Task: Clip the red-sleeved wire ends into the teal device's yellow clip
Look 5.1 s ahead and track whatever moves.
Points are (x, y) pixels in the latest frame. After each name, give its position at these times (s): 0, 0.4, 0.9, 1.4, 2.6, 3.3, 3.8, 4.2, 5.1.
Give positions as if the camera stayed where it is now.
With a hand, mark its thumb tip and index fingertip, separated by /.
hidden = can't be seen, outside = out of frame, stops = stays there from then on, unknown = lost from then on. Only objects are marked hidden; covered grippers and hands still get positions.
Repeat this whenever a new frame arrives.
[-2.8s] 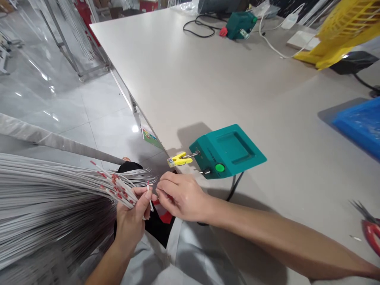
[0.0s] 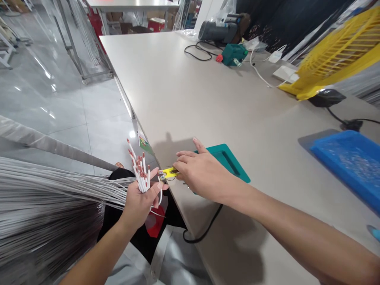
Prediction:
bundle of white wires with red-sleeved ends: (141, 174) (136, 177) (113, 195) (115, 196) (122, 195) (115, 198) (126, 202) (110, 199) (120, 197)
left hand: (161, 182)/(155, 168) (156, 184)/(153, 171) (140, 201)/(141, 202) (139, 204)/(144, 203) (145, 195)/(148, 194) (140, 198)/(142, 201) (146, 209)/(147, 216) (136, 202)/(140, 206) (143, 200)/(146, 201)
right hand: (182, 172)/(180, 174) (175, 180)/(168, 161) (149, 204)/(142, 198) (145, 228)/(146, 234) (151, 195)/(146, 200) (148, 198)/(147, 206) (147, 206)/(142, 215) (136, 198)/(138, 203) (156, 199)/(151, 194)

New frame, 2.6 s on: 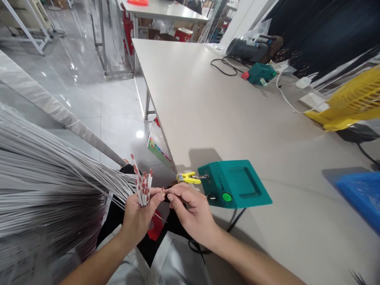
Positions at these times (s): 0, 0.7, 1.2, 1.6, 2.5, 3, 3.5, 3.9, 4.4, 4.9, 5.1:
bundle of white wires with red-sleeved ends: (142, 188) (134, 191) (145, 196) (131, 190) (137, 190) (146, 186) (158, 170) (162, 171) (155, 176) (143, 186) (143, 189)
left hand: (164, 193)/(165, 193) (158, 196)/(159, 199) (163, 207)/(163, 215) (156, 198)/(158, 204) (160, 198)/(161, 200) (167, 195)/(165, 187) (179, 182)/(173, 168) (183, 184)/(174, 169) (175, 186)/(170, 174) (167, 197)/(167, 198) (166, 201)/(167, 205)
right hand: (171, 195)/(166, 199) (167, 197)/(166, 205) (168, 204)/(162, 212) (159, 194)/(157, 200) (175, 200)/(169, 193) (186, 195)/(183, 188) (196, 179)/(198, 178) (197, 178)/(198, 177) (189, 190)/(190, 166) (171, 197)/(166, 194) (173, 198)/(169, 200)

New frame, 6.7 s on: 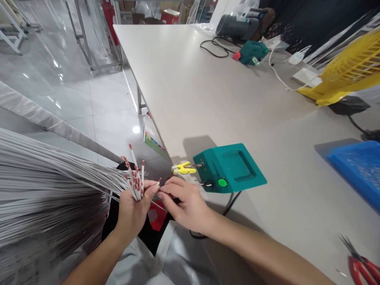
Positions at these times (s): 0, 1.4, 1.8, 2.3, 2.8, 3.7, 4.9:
bundle of white wires with red-sleeved ends: (135, 184) (129, 185) (133, 186) (137, 188) (127, 186) (147, 192) (149, 169)
left hand: (158, 187)/(161, 185) (152, 193)/(153, 198) (156, 193)/(157, 196) (157, 194)/(159, 200) (153, 190)/(155, 192) (166, 198)/(166, 204) (170, 175)/(165, 161)
right hand: (164, 194)/(160, 197) (154, 192)/(153, 196) (161, 189)/(159, 190) (166, 187)/(162, 191) (168, 189)/(164, 192) (168, 191)/(162, 190) (193, 169)/(190, 166)

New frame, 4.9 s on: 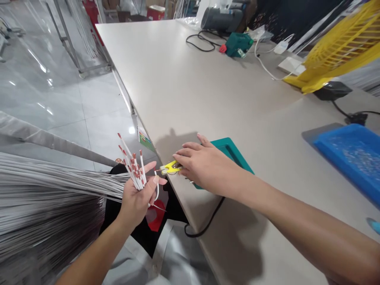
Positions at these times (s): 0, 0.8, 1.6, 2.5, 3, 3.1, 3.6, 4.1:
bundle of white wires with red-sleeved ends: (136, 173) (144, 173) (117, 190) (138, 194) (128, 192) (125, 191) (135, 195) (116, 193)
left hand: (157, 177)/(153, 163) (162, 176)/(156, 163) (143, 197)/(144, 199) (155, 204)/(153, 210) unknown
right hand: (180, 168)/(178, 165) (178, 176)/(172, 157) (146, 202)/(141, 193) (146, 192)/(148, 200) (148, 196)/(151, 210) (150, 195)/(148, 205) (152, 194)/(148, 199) (155, 193)/(152, 200)

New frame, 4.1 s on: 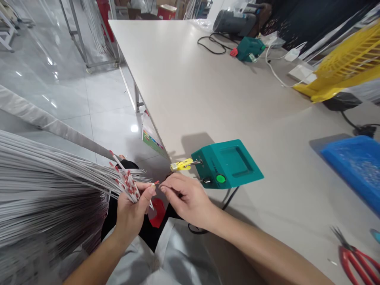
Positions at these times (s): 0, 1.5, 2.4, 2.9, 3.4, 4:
bundle of white wires with red-sleeved ends: (128, 185) (131, 187) (143, 195) (144, 196) (134, 188) (135, 187)
left hand: (152, 188)/(153, 191) (157, 189)/(157, 188) (161, 195)/(164, 198) (162, 197)/(165, 201) (158, 194)/(162, 195) (157, 192)/(158, 193)
right hand: (166, 188)/(163, 194) (159, 183)/(157, 188) (167, 189)/(166, 193) (173, 185)/(167, 184) (161, 188)/(161, 194) (170, 192)/(166, 187)

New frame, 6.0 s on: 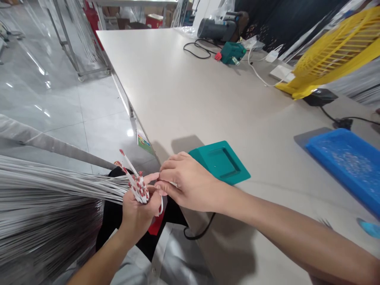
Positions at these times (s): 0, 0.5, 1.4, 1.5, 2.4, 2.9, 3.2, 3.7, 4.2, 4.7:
bundle of white wires with red-sleeved ends: (138, 188) (136, 180) (140, 188) (140, 192) (137, 175) (141, 174) (143, 173) (141, 174) (132, 179) (138, 184)
left hand: (163, 190)/(160, 177) (159, 183)/(152, 169) (161, 188)/(156, 176) (161, 189)/(156, 178) (161, 179)/(156, 170) (163, 178)/(157, 170) (165, 179)/(157, 169) (163, 179)/(158, 169) (155, 184)/(151, 171) (161, 186)/(155, 172)
right hand: (159, 183)/(164, 189) (179, 175)/(177, 167) (164, 183)/(167, 185) (167, 182)/(170, 185) (182, 163)/(184, 170) (182, 163)/(183, 170) (184, 163)/(182, 171) (179, 171)/(178, 166) (175, 182)/(170, 161) (161, 189)/(163, 176)

